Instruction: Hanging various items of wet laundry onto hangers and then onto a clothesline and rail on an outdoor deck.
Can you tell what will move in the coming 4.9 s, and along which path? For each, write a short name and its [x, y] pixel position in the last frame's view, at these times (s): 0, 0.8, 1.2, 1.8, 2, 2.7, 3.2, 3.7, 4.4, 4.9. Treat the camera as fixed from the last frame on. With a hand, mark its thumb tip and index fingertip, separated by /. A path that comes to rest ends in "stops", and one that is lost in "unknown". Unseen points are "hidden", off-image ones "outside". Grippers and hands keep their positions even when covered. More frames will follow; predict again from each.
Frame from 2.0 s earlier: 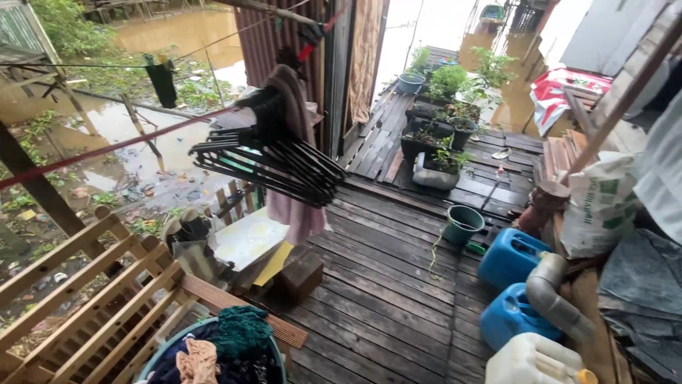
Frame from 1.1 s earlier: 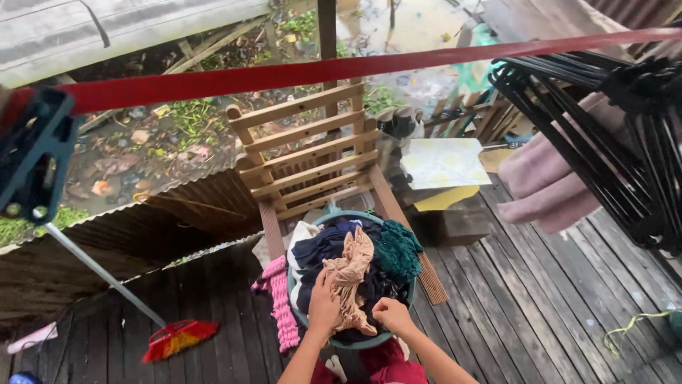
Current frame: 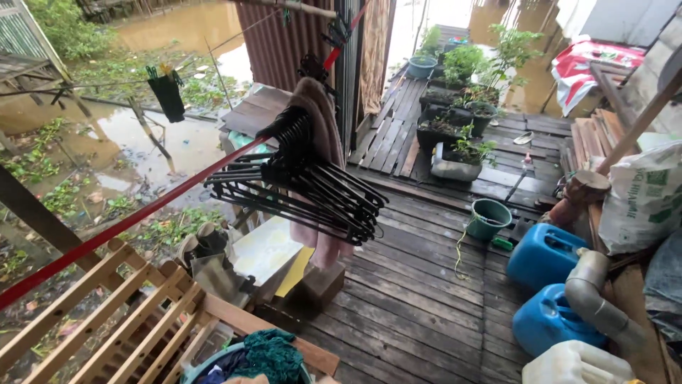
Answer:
peach-orange garment: hidden outside outside [248, 375] outside outside outside [209, 324] [224, 356] [228, 380]

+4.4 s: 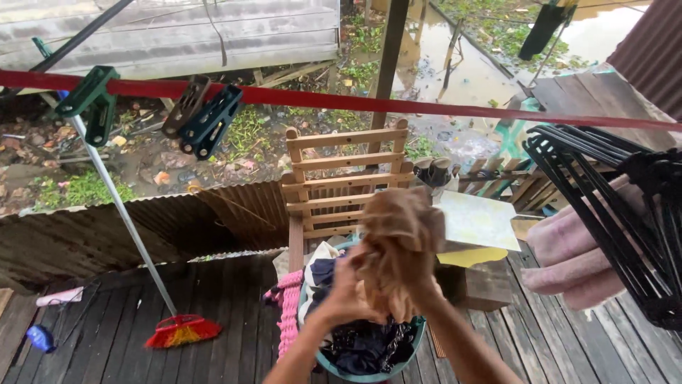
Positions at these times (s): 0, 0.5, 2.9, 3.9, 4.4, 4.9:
peach-orange garment: [396, 254] [382, 269] [347, 244] hidden hidden [353, 236]
left hand: [384, 319]/[363, 251] [367, 274]/[372, 251] unknown
right hand: [385, 234]/[398, 216] [452, 275]/[446, 294] [337, 248]/[337, 239] unknown

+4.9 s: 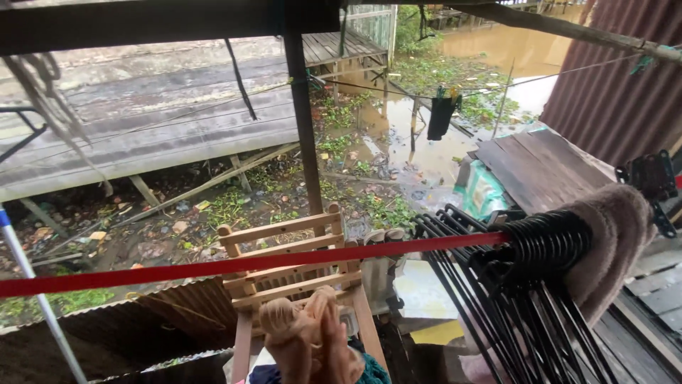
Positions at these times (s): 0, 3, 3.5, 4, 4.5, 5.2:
peach-orange garment: [307, 329] [315, 352] [316, 342] [302, 349] [303, 359] [314, 365]
left hand: [309, 327]/[302, 320] [324, 358]/[324, 347] [333, 374]/[338, 360] [298, 347]/[312, 339] [292, 342]/[308, 338] [316, 363]/[310, 333]
right hand: [306, 342]/[326, 312] outside/[350, 357] unknown

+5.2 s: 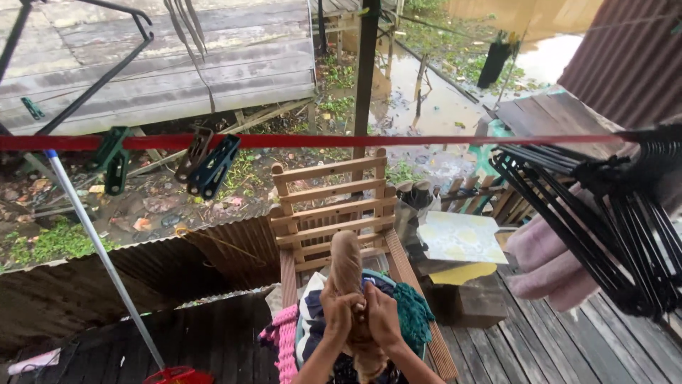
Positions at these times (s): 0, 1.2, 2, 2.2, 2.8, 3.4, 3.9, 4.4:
peach-orange garment: [354, 299] [418, 301] [377, 291] [381, 293] [379, 274] [386, 306] [364, 308] [355, 291]
left hand: [357, 296]/[348, 272] [317, 313]/[329, 301] [376, 258]/[379, 266] [370, 258]/[371, 273] [240, 267]/[237, 269] [358, 308]/[357, 276] [341, 285]/[338, 279] [289, 267]/[289, 269]
right hand: [364, 284]/[358, 295] [467, 208]/[458, 215] [378, 248]/[366, 250] [387, 260]/[367, 241] [473, 216]/[449, 203] [405, 252]/[398, 251] [452, 248]/[441, 240] [456, 277]/[449, 268]

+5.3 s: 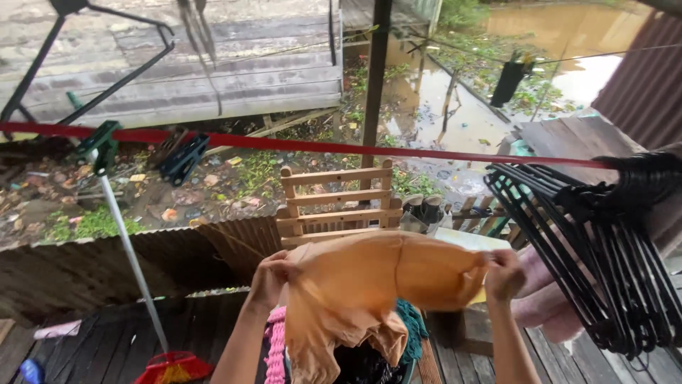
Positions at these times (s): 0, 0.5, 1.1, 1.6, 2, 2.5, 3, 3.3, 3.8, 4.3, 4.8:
peach-orange garment: [362, 286] [354, 323] [372, 305] [380, 264] [345, 306] [355, 316] [366, 294] [351, 284] [357, 298] [366, 319] [364, 313]
left hand: [290, 263]/[284, 264] [353, 291]/[361, 275] [359, 255]/[358, 269] [323, 238]/[324, 238] [295, 229]/[298, 235] [343, 238]/[355, 250] [323, 262]/[324, 266] [298, 228]/[291, 213] [299, 257]/[303, 241] [328, 276]/[330, 262] [339, 282]/[340, 277]
right hand: [488, 254]/[490, 257] [372, 287]/[366, 280] [386, 265]/[391, 243] [463, 253]/[466, 251] [467, 231]/[475, 240] [379, 264]/[379, 251] [403, 219]/[408, 220] [408, 222]/[413, 218] [406, 238]/[409, 239] [410, 289]/[415, 287] [565, 262]/[594, 247]

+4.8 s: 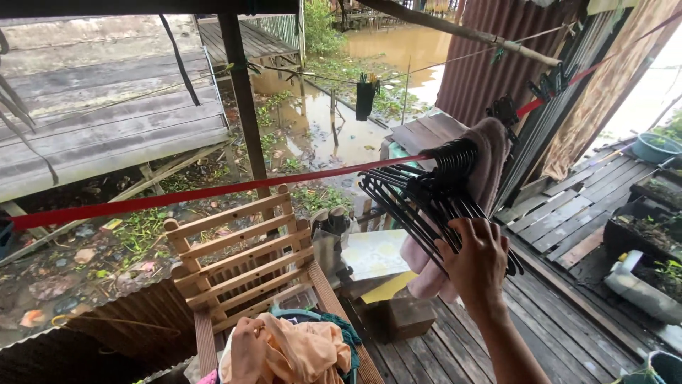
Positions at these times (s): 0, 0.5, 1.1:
black plastic hanger: [445, 213] [433, 208] [324, 324]
left hand: [263, 327]/[263, 322] [259, 331]/[259, 323] [253, 317]/[255, 300]
right hand: [440, 242]/[454, 224] [443, 233]/[448, 225] [356, 330]/[355, 318]

